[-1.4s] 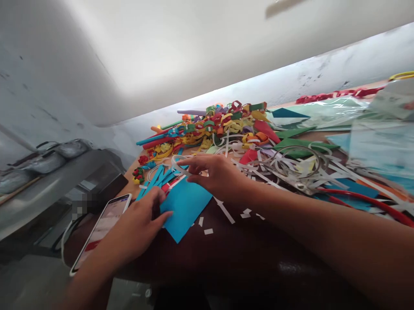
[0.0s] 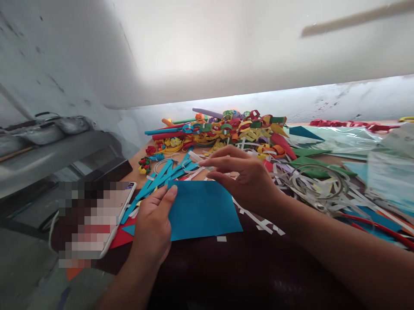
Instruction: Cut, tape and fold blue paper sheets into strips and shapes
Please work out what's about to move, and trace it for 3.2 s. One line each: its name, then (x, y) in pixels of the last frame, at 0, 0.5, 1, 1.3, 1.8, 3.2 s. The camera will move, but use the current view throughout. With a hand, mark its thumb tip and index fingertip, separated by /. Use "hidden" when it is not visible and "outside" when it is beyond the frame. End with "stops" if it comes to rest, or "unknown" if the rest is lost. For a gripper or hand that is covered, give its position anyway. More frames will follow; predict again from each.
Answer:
blue paper sheet: (199, 209) (194, 216) (204, 218) (205, 218) (205, 218) (195, 208)
thin white tape roll: (223, 174) (215, 203) (215, 204) (215, 204) (215, 204) (213, 193)
left hand: (177, 184)/(173, 180) (183, 188)/(182, 189) (188, 194)/(192, 187) (188, 194)/(193, 187) (189, 195)/(194, 187) (173, 188)/(175, 190)
right hand: (206, 172)/(197, 165) (199, 196)/(185, 144) (198, 195)/(193, 143) (196, 193)/(193, 146) (196, 192)/(192, 154) (198, 186)/(190, 178)

